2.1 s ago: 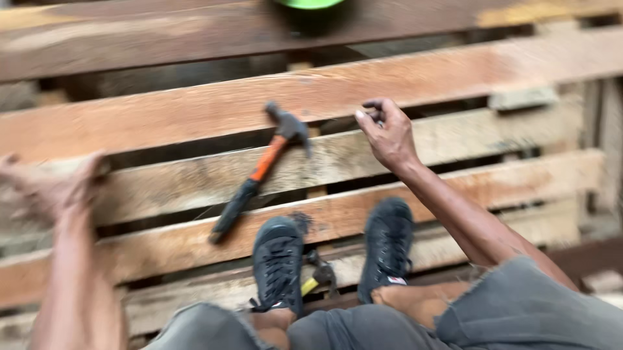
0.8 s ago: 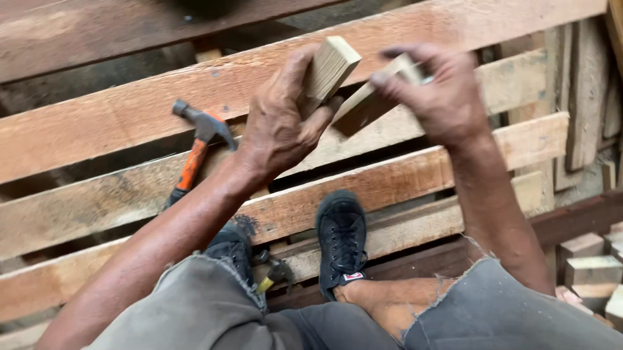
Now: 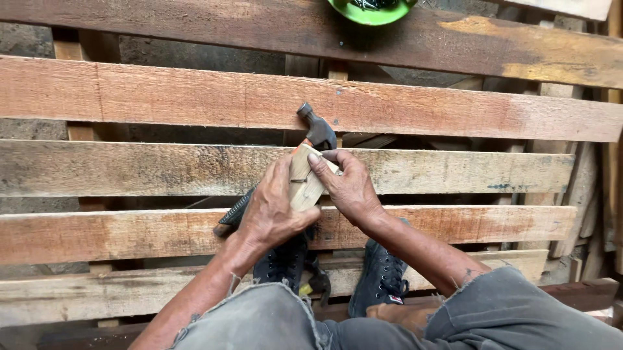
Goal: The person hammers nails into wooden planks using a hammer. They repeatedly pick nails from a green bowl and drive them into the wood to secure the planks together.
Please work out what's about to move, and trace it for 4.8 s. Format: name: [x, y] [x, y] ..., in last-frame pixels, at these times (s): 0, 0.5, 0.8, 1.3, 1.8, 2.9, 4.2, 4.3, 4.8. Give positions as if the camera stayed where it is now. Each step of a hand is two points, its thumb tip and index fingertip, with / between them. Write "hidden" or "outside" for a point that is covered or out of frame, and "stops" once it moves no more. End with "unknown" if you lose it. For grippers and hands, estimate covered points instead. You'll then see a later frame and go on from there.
small wooden block with a nail: [304, 177] [171, 212] [164, 239] [202, 178] [97, 333] hidden hidden hidden hidden
small wooden block: [326, 171] [155, 198] [154, 228] [222, 192] [77, 321] hidden hidden hidden hidden
left hand: [320, 206]/[297, 153] [198, 226]/[146, 210] [190, 252]/[142, 235] [228, 211]/[182, 166] [121, 342]/[87, 348] [231, 168]/[219, 153] outside outside/[295, 2] outside
right hand: [309, 155]/[315, 155] [309, 163]/[314, 174] [250, 199]/[265, 204] [214, 179]/[225, 157] [116, 277]/[104, 261] [274, 129]/[292, 119] outside outside outside

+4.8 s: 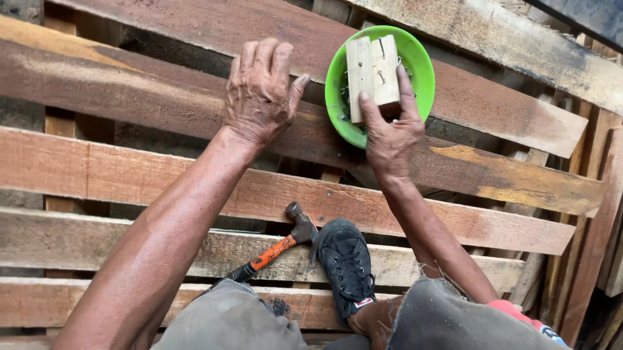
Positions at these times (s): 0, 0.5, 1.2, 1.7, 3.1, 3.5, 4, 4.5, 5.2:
orange-handled claw hammer: [265, 258] [265, 258] hidden hidden [257, 264] [257, 263] outside [184, 345] [274, 219]
pale wooden spacer block: [359, 80] outside outside outside hidden hidden hidden hidden hidden
pale wooden spacer block with nails: [386, 72] outside outside outside hidden hidden hidden hidden hidden
steel nail: hidden hidden hidden hidden hidden [273, 160] [226, 178] hidden hidden
left hand: [307, 75]/[288, 48] outside outside outside [268, 272]/[242, 250] [258, 277]/[241, 273] outside outside [244, 278]/[217, 266]
right hand: [365, 94]/[400, 68] outside outside outside [260, 127]/[263, 126] [265, 168]/[259, 154] [186, 170]/[187, 166] [209, 306]/[228, 289] [317, 188]/[328, 197]

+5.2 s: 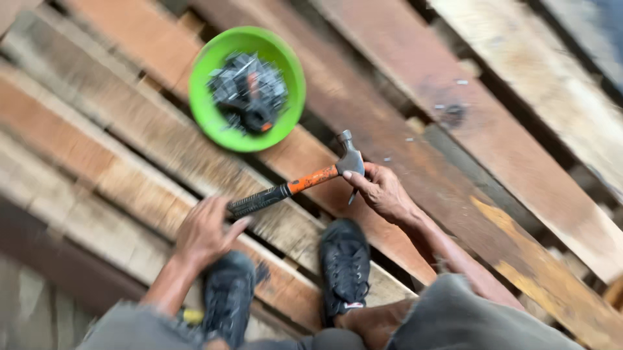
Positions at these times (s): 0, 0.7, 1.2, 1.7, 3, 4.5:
orange-handled claw hammer: [297, 186] [546, 50] hidden hidden hidden hidden
yellow-handled claw hammer: [192, 316] hidden hidden hidden hidden [111, 288]
left hand: [249, 221]/[232, 201] [443, 61]/[463, 2] [479, 43]/outside [485, 39]/outside outside [133, 302]/[120, 287]
right hand: [347, 173]/[353, 185] [601, 94]/[577, 110] unknown

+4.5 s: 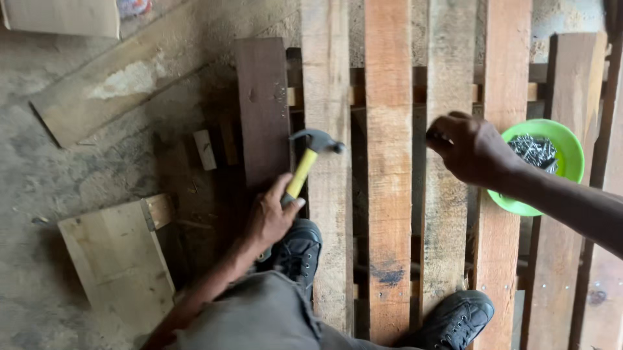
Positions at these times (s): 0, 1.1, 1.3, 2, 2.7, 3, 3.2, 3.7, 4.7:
yellow-handled claw hammer: [302, 172] [285, 120] [295, 122] [299, 118] [281, 131] [286, 103] [298, 124] [290, 133] [290, 137]
green bowl of nails with a clamp: [534, 165] [534, 165] [534, 165] [534, 165] [534, 165] [534, 165] [534, 165] [530, 163] [463, 162]
left hand: [303, 198]/[294, 175] [274, 163]/[267, 165] [282, 163]/[270, 165] [282, 160]/[273, 159] [286, 167]/[273, 158] [278, 157]/[264, 165] [282, 162]/[271, 165] [281, 171]/[271, 180] [281, 173]/[271, 183]
right hand: [428, 143]/[431, 140] [317, 86]/[318, 85] [323, 89]/[318, 88] [354, 155]/[349, 132] [506, 172]/[523, 172] [517, 167]/[524, 176] [535, 171]/[553, 169] [536, 199]/[539, 198] [476, 189]/[491, 186]

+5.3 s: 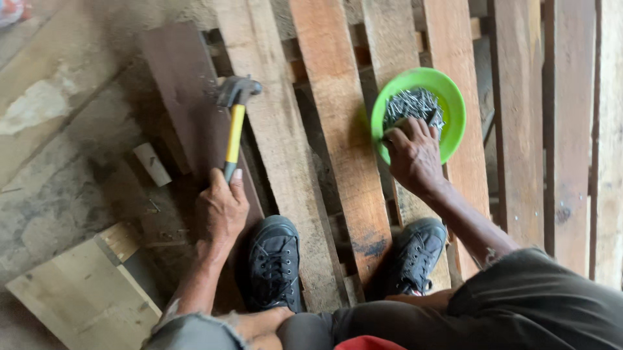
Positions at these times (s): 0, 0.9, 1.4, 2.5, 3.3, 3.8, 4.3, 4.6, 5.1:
yellow-handled claw hammer: [235, 133] [240, 131] hidden [197, 130] [221, 119] [226, 121] [257, 110] [256, 97] [249, 91]
steel nail: hidden hidden hidden [307, 69] [298, 67] [278, 64] hidden hidden hidden
left hand: [236, 173]/[228, 186] [242, 174]/[232, 183] [249, 181]/[228, 184] [217, 154]/[199, 151] [224, 165]/[217, 170] [228, 165]/[221, 174] [244, 156]/[236, 166] [244, 149]/[230, 154] [237, 149]/[223, 151]
right hand: [383, 138]/[390, 139] [387, 107]/[388, 95] unknown

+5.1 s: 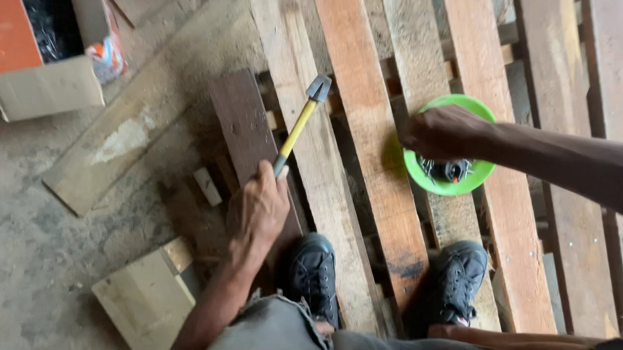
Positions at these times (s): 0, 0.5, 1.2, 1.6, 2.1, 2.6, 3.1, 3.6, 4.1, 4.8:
yellow-handled claw hammer: [298, 128] [294, 124] [298, 142] [297, 147] [291, 131] [283, 151] [288, 150] [328, 131] [334, 126] [320, 142]
steel nail: hidden hidden hidden [419, 168] [399, 143] [378, 119] [358, 95] hidden hidden hidden
left hand: [286, 178]/[274, 180] [288, 177]/[274, 182] [289, 185]/[275, 182] [287, 184]/[275, 178] [283, 181]/[271, 181] [278, 189]/[269, 191] [284, 187]/[277, 197] [315, 169]/[302, 176] [314, 167]/[306, 171] [320, 171]/[308, 165]
right hand: [398, 147]/[409, 150] [427, 158]/[424, 158] [442, 138]/[442, 138] [420, 164]/[429, 159] [428, 181]/[435, 176] [401, 137]/[402, 133] [357, 97]/[358, 96] [358, 101]/[359, 98] [362, 102]/[358, 103] [437, 135]/[440, 131]

